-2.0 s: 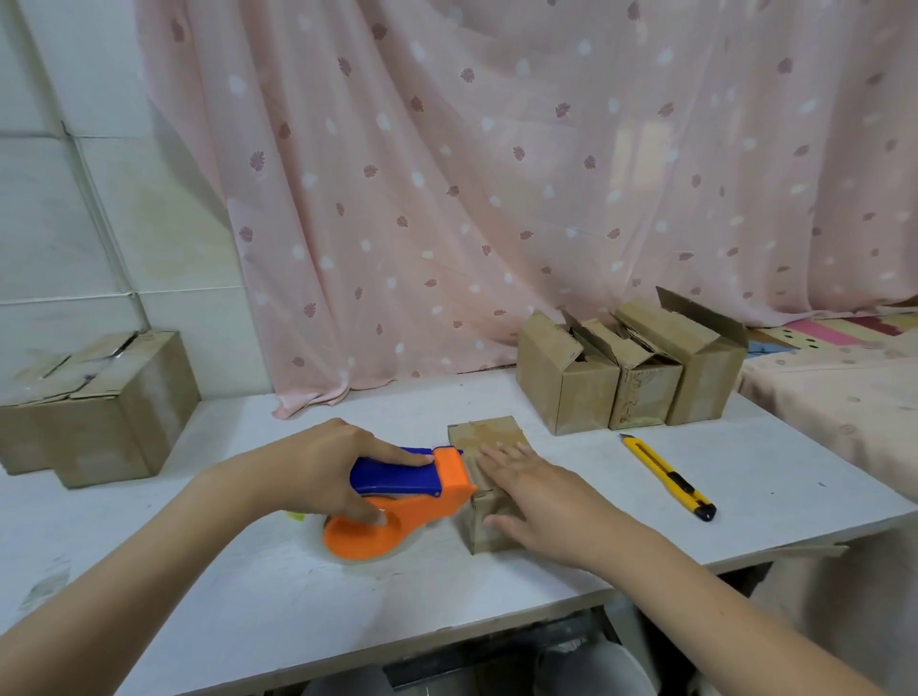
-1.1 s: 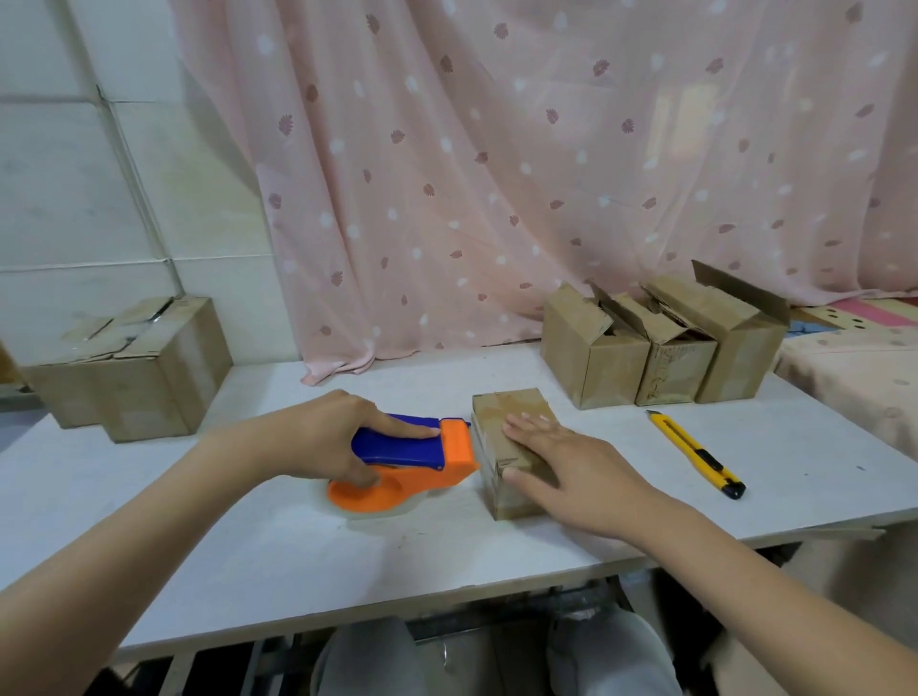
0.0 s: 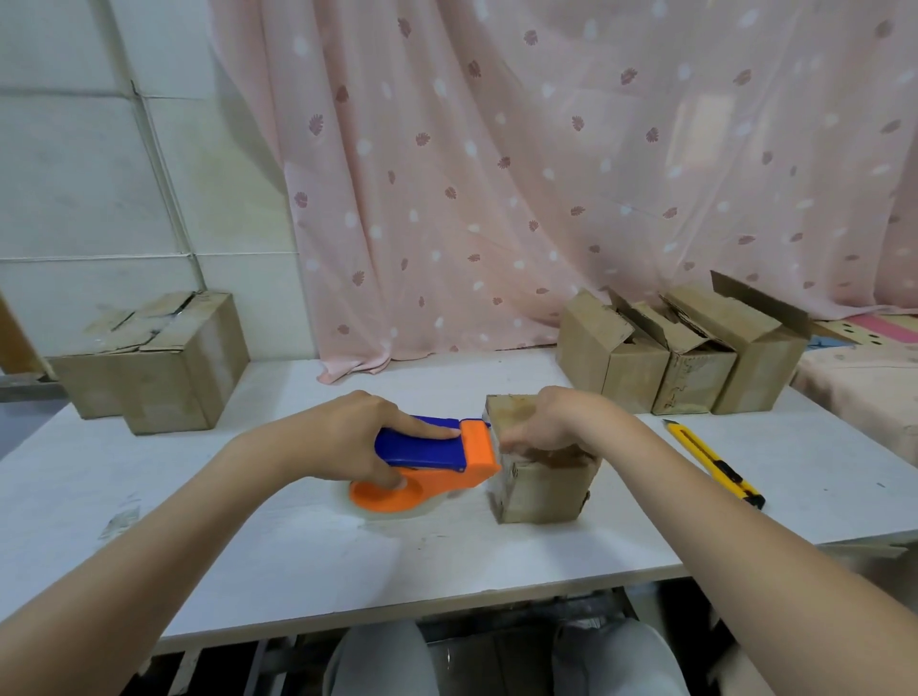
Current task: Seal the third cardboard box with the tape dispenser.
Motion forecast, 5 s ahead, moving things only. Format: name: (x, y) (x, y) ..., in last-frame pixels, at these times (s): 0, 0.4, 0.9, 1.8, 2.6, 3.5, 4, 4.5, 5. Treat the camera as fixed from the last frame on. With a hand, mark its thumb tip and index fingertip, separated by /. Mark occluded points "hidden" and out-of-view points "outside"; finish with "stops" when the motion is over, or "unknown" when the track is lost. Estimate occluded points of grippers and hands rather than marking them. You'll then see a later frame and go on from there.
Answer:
orange and blue tape dispenser: (423, 469) (427, 464) (441, 466) (445, 464) (407, 473) (429, 466) (448, 466) (450, 466) (423, 469)
small taped cardboard box: (539, 466) (547, 452) (547, 459) (535, 456) (537, 463) (554, 453) (555, 461) (542, 457) (540, 458)
left hand: (413, 476)/(461, 427) (403, 473)/(458, 419) (419, 466)/(475, 420) (428, 469)/(479, 418) (392, 474)/(448, 429) (400, 474)/(462, 421) (426, 468)/(486, 421) (435, 466)/(491, 419) (395, 471)/(461, 426)
right hand: (509, 444)/(543, 439) (530, 428)/(559, 438) (566, 434)/(568, 460) (526, 477)/(520, 415) (506, 442)/(532, 431) (555, 433)/(574, 445) (583, 441)/(570, 450) (518, 496)/(523, 416) (518, 484)/(523, 421)

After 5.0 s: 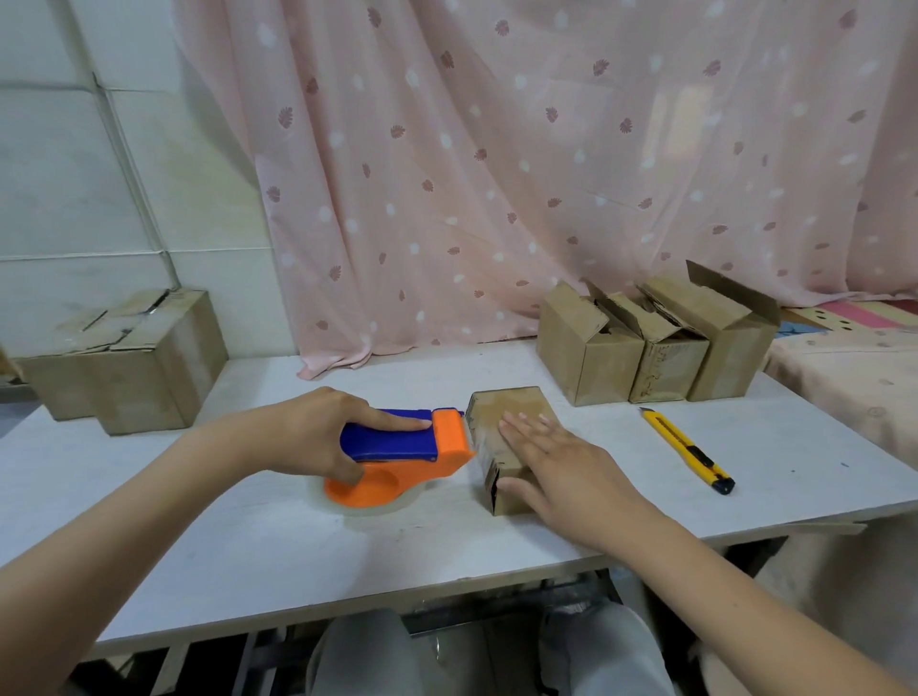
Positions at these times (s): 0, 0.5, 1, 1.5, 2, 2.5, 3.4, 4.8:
orange and blue tape dispenser: (397, 461) (387, 465) (390, 465) (379, 464) (400, 463) (399, 463) (379, 470) (405, 463)
left hand: (370, 464)/(434, 418) (370, 467)/(426, 420) (375, 469)/(429, 421) (356, 473)/(413, 419) (374, 463)/(437, 421) (376, 467)/(438, 418) (357, 472)/(414, 433) (377, 468)/(439, 418)
right hand: (491, 474)/(498, 412) (492, 425)/(511, 445) (482, 432)/(518, 414) (521, 419)/(537, 433) (535, 431)/(529, 443) (490, 469)/(491, 405) (487, 430)/(505, 435) (537, 428)/(529, 440)

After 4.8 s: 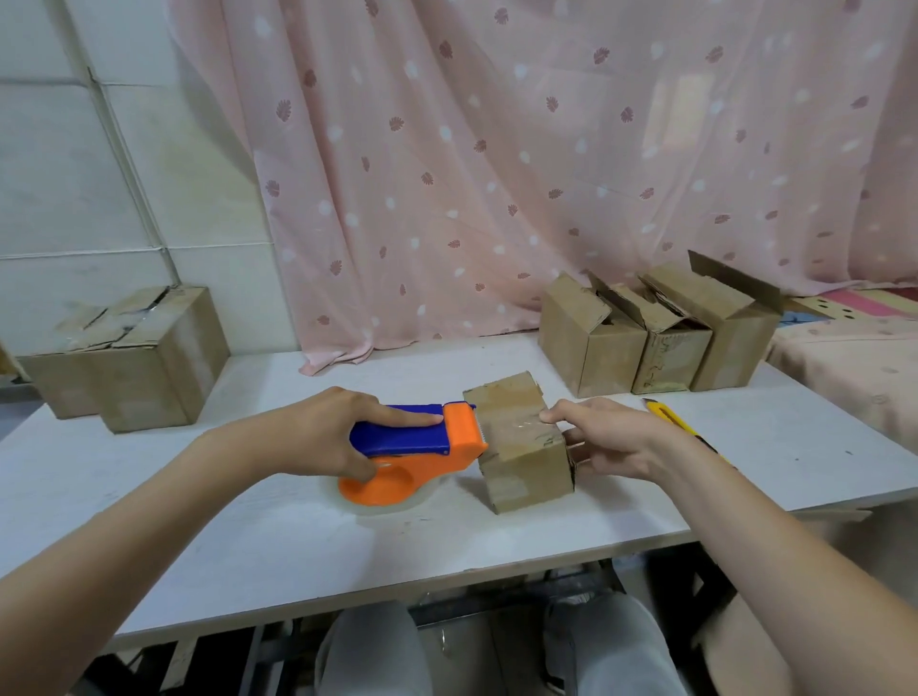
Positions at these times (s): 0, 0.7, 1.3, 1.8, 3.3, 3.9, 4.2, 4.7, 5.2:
orange and blue tape dispenser: (410, 456) (416, 454) (370, 460) (373, 461) (409, 456) (358, 465) (367, 465) (358, 459) (389, 457)
small taped cardboard box: (519, 442) (502, 435) (496, 439) (509, 448) (503, 438) (503, 441) (508, 447) (496, 440) (512, 440)
left hand: (382, 461)/(443, 411) (406, 454)/(454, 402) (349, 465)/(407, 417) (359, 466)/(415, 422) (391, 458)/(443, 404) (329, 468)/(394, 420) (345, 464)/(406, 421) (331, 464)/(393, 411) (356, 461)/(424, 412)
right hand: (541, 420)/(533, 432) (488, 463)/(485, 402) (500, 430)/(495, 432) (468, 429)/(512, 378) (487, 463)/(483, 400) (496, 462)/(488, 406) (466, 419)/(492, 416) (473, 416)/(497, 389) (530, 410)/(523, 420)

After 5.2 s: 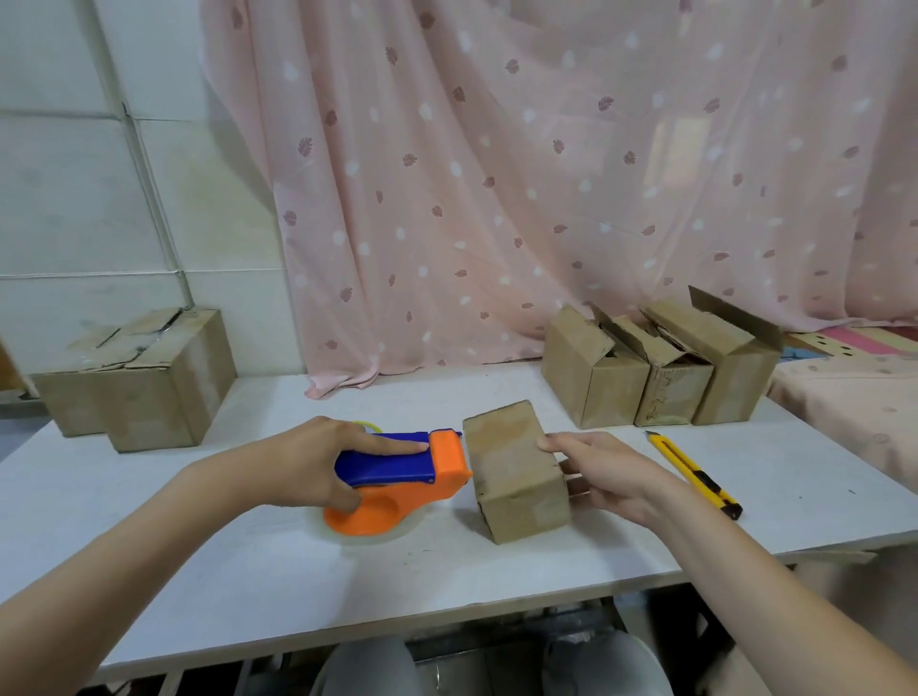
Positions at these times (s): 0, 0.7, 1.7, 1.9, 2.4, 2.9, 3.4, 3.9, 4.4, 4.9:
orange and blue tape dispenser: (396, 485) (406, 484) (367, 493) (367, 493) (381, 482) (405, 483) (409, 485) (363, 490) (332, 499) (345, 479)
small taped cardboard box: (516, 471) (501, 468) (502, 477) (502, 478) (511, 463) (507, 471) (497, 468) stops
left hand: (362, 488)/(431, 441) (385, 486)/(446, 437) (342, 493)/(407, 447) (344, 491)/(408, 445) (349, 491)/(414, 438) (376, 482)/(442, 439) (388, 484)/(451, 435) (330, 493)/(403, 445) (316, 472)/(398, 450) (346, 446)/(410, 457)
right hand: (535, 441)/(528, 451) (482, 496)/(486, 431) (458, 464)/(503, 420) (468, 455)/(508, 408) (505, 435)/(520, 420) (522, 439)/(516, 414) (475, 505)/(474, 415) (477, 498)/(480, 416) stops

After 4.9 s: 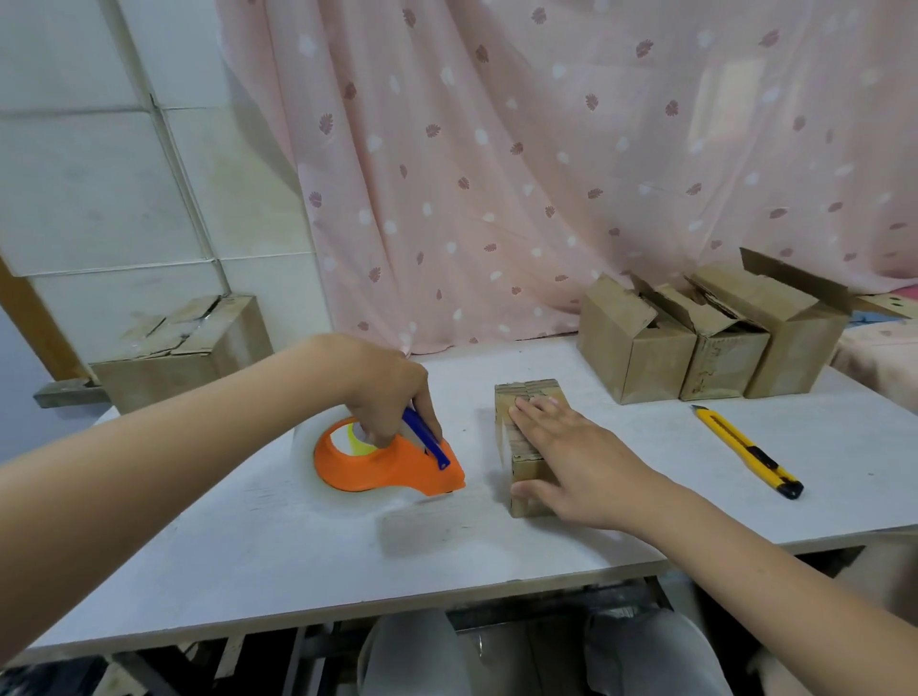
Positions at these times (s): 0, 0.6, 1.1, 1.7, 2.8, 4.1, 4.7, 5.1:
orange and blue tape dispenser: (380, 458) (381, 447) (288, 449) (294, 478) (286, 465) stops
small taped cardboard box: (531, 446) (531, 446) (531, 446) (531, 446) (534, 451) (308, 371) (283, 377) (287, 366)
left hand: (380, 425)/(444, 436) (384, 425)/(435, 430) (287, 430)/(280, 419) (263, 472)/(240, 487) (489, 428)/(498, 448) (277, 353)/(286, 351) (260, 360)/(246, 341) (245, 366)/(258, 335)
right hand: (508, 474)/(512, 395) (505, 479)/(508, 398) (504, 480)/(509, 398) (498, 485)/(504, 399) (528, 396)/(556, 423) (304, 333)/(312, 359) (277, 338)/(293, 349) (289, 329)/(303, 335)

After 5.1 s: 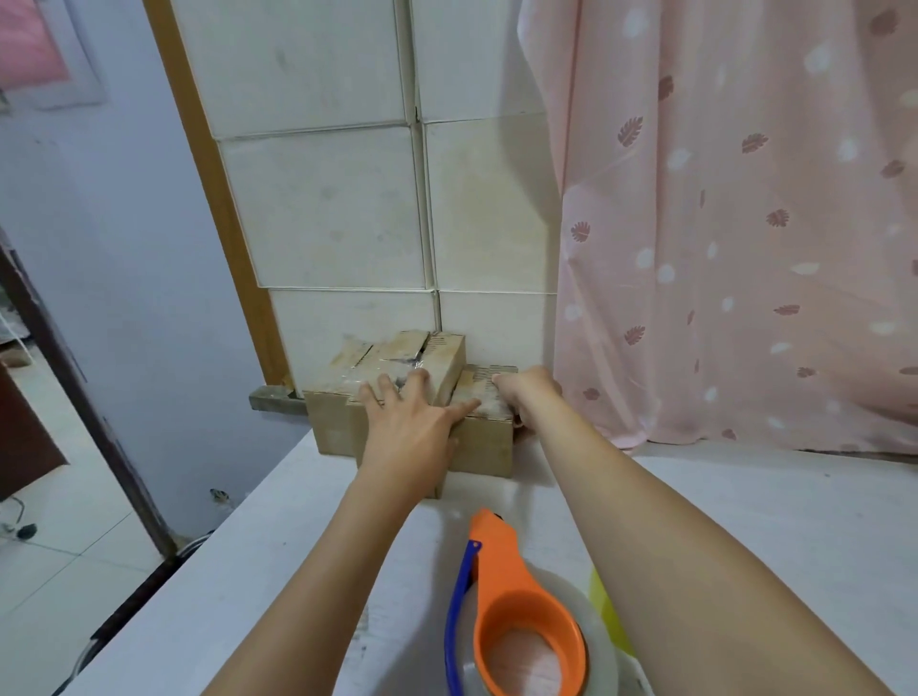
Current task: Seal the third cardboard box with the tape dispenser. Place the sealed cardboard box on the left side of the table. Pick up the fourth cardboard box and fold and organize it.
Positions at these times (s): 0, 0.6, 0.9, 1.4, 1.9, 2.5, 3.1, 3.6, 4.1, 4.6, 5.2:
open cardboard box with white labels: outside outside outside outside outside outside outside outside (905, 567) (862, 599) (870, 629)
left hand: (455, 428)/(474, 391) (453, 420)/(478, 390) (466, 408)/(473, 377) (664, 474)/(644, 442) outside outside outside outside outside outside outside
right hand: (498, 382)/(514, 392) (490, 377)/(503, 393) (509, 372)/(527, 387) (720, 495)/(738, 454) outside outside outside outside outside outside outside

